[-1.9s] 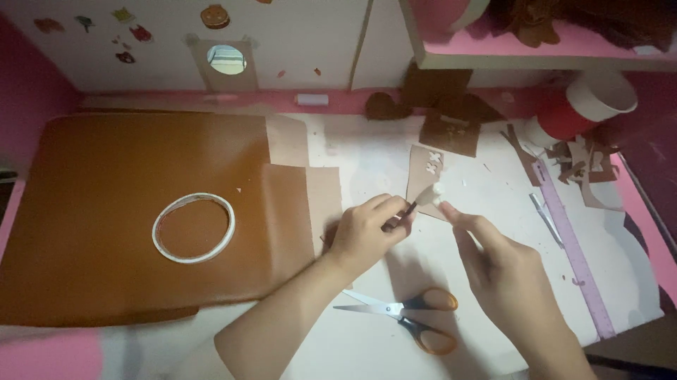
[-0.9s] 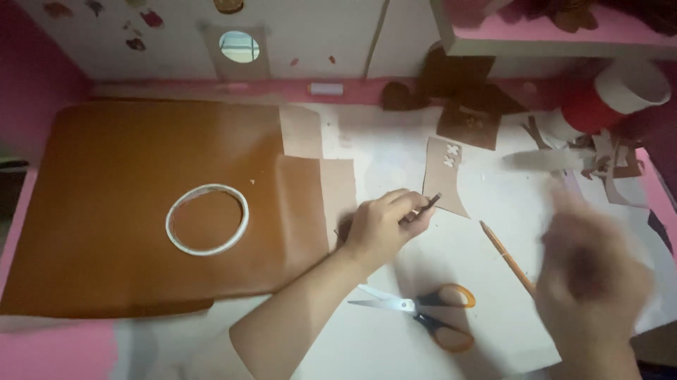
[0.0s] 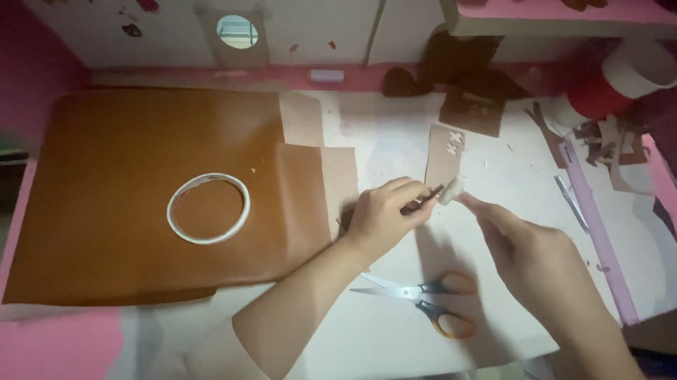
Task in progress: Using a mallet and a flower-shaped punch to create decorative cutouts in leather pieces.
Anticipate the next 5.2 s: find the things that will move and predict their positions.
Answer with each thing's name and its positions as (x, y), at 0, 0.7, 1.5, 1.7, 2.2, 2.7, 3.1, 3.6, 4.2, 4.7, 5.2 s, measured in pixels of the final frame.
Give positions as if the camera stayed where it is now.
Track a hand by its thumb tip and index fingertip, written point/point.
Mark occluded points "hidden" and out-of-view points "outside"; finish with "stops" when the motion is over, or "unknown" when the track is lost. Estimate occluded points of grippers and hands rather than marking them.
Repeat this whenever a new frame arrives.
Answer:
small white mallet: (457, 195) (474, 185) (476, 185) (473, 183) (464, 192) (514, 191) (499, 185) (474, 184) (457, 161) (502, 145) (488, 150)
slim metal leather punch: (425, 198) (426, 191) (427, 192) (427, 194) (423, 201) (429, 198) (431, 199) (429, 197) (438, 197) (454, 180) (445, 184)
small brown leather piece with flower decorations: (347, 215) (347, 215) (347, 215) (347, 215) (347, 215) (347, 215) (347, 215) (347, 215) (395, 222) (396, 220) (398, 215)
left hand: (431, 201)/(425, 203) (432, 196)/(426, 195) (431, 197)/(427, 197) (430, 197)/(428, 197) (430, 199)/(425, 203) (431, 201)/(427, 205) (433, 204)/(425, 208) (433, 202)/(427, 204) (405, 225)/(411, 203) (413, 211)/(415, 219) (411, 210)/(412, 216)
right hand: (489, 231)/(467, 202) (445, 211)/(446, 214) (450, 212)/(456, 207) (444, 216)/(454, 209) (476, 213)/(475, 237) (527, 228)/(530, 209) (526, 233)/(515, 212) (500, 220)/(491, 203) (432, 197)/(448, 193) (446, 178)/(477, 172) (441, 183)/(469, 178)

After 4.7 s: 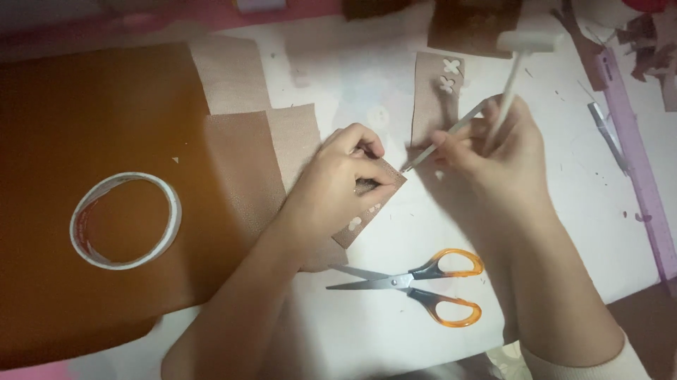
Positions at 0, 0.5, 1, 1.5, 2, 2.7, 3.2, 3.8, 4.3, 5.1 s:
small white mallet: (514, 76) (494, 81) (491, 81) (493, 83) (503, 80) (445, 149) (496, 162) (509, 142) (532, 134) (635, 147)
slim metal leather punch: (444, 137) (435, 138) (434, 138) (434, 140) (438, 138) (416, 158) (420, 168) stops
small brown leather piece with flower decorations: (369, 199) (370, 194) (369, 194) (368, 196) (370, 195) (318, 199) stops
left hand: (393, 182)/(396, 193) (391, 181)/(392, 188) (391, 181)/(384, 191) (391, 184)/(385, 192) (391, 178)/(393, 192) (422, 161)/(420, 147) (431, 167)/(430, 160) (431, 170)/(424, 171) (428, 167)/(418, 173) (428, 169)/(420, 164)
right hand: (432, 136)/(477, 121) (429, 137)/(467, 126) (425, 141)/(466, 127) (426, 142)/(470, 128) (422, 147)/(474, 131) (422, 174)/(443, 173) (502, 206)/(504, 170) (540, 179)/(528, 200) (550, 186)/(557, 207) (648, 178)/(587, 215)

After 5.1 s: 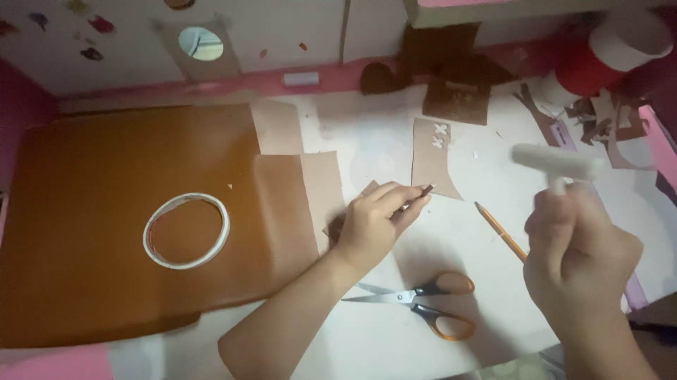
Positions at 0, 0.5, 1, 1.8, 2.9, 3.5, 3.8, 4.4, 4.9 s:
small white mallet: (556, 179) (470, 189) (459, 187) (475, 173) (453, 181) (450, 180) (476, 168) stops
right hand: (564, 198)/(537, 227) (487, 228)/(489, 208) (480, 232)/(477, 212) (504, 221)/(501, 221) (488, 220)/(479, 210) (487, 220)/(484, 212) (494, 217)/(489, 193) (494, 225)/(487, 214) (490, 221)/(486, 200)

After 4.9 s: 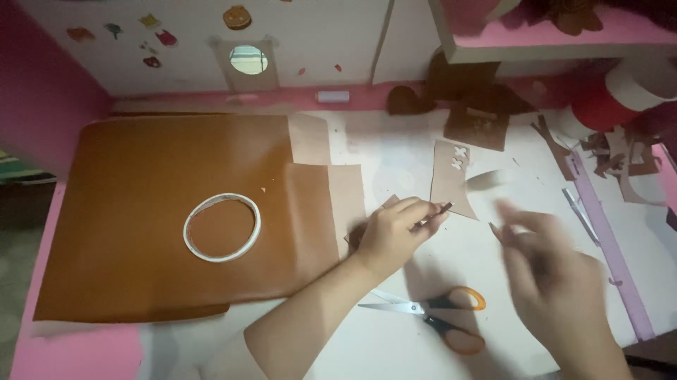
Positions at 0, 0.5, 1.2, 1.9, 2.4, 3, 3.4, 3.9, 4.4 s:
small white mallet: (493, 191) (478, 197) (480, 203) (469, 202) (452, 216) (533, 190) (471, 206) (488, 207) (489, 217)
right hand: (507, 240)/(504, 220) (497, 240)/(499, 231) (502, 244)/(489, 227) (494, 244)/(490, 235) (484, 255)/(471, 243) (554, 248)/(548, 233) (496, 250)/(489, 237) (487, 215)/(464, 239) (481, 213)/(476, 237)

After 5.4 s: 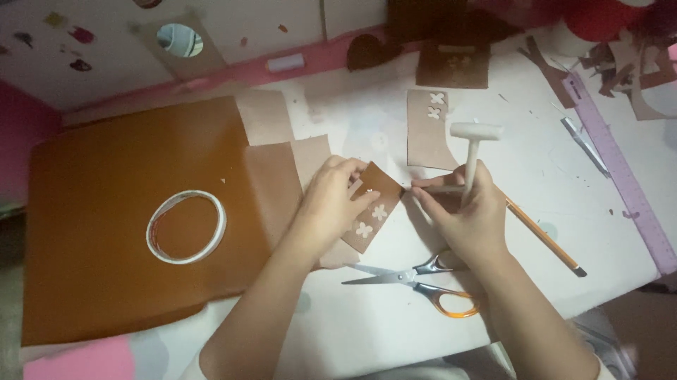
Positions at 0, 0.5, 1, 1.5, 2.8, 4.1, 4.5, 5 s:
small white mallet: (472, 156) (493, 141) (514, 141) (510, 139) (490, 117) (453, 107) (454, 107) (444, 102)
slim metal leather punch: (439, 189) (451, 173) (467, 163) (462, 165) (438, 151) (413, 146) stops
small brown leather piece with flower decorations: (369, 208) (368, 206) (381, 205) (390, 202) (389, 214) stops
left hand: (374, 199)/(366, 173) (376, 196)/(372, 180) (377, 184)/(368, 168) (379, 192)/(373, 164) (374, 208)/(373, 184) (359, 187)/(355, 183) (359, 186)/(356, 183) (369, 180)/(364, 164)
right hand: (415, 193)/(450, 186) (417, 180)/(456, 171) (445, 160)/(474, 155) (445, 163)/(473, 158) (422, 158)/(458, 146) (392, 151)/(425, 131) (395, 153)/(430, 136) (389, 158)/(423, 137)

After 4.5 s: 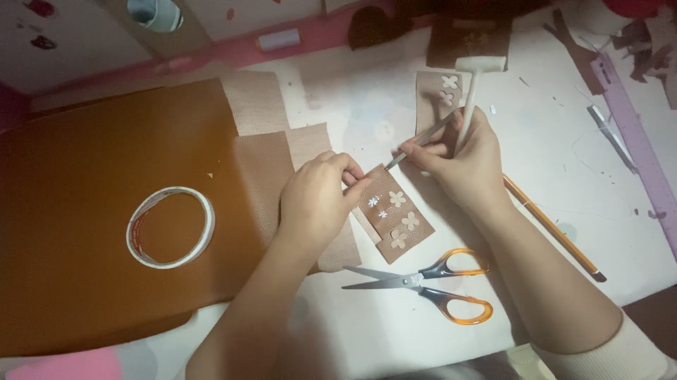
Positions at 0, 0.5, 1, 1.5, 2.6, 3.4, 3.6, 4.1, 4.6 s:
small white mallet: (472, 95) (462, 90) (453, 97) (440, 136) (449, 103) (417, 138) (514, 98) (420, 137) (420, 136)
slim metal leather punch: (422, 140) (420, 140) (389, 157) (386, 163) (384, 158) stops
left hand: (361, 184)/(357, 180) (372, 177)/(367, 159) (380, 178)/(380, 171) (383, 181)/(383, 175) (390, 167)/(384, 161) (384, 167)/(388, 162) (384, 167)/(382, 170) (383, 166)/(390, 164) (381, 166)/(386, 171)
right hand: (402, 148)/(442, 129) (395, 154)/(436, 131) (384, 178)/(437, 143) (481, 186)/(458, 150) (486, 170)/(469, 143) (457, 186)/(444, 176) (529, 180)/(522, 164) (467, 190)/(441, 170) (457, 182)/(437, 163)

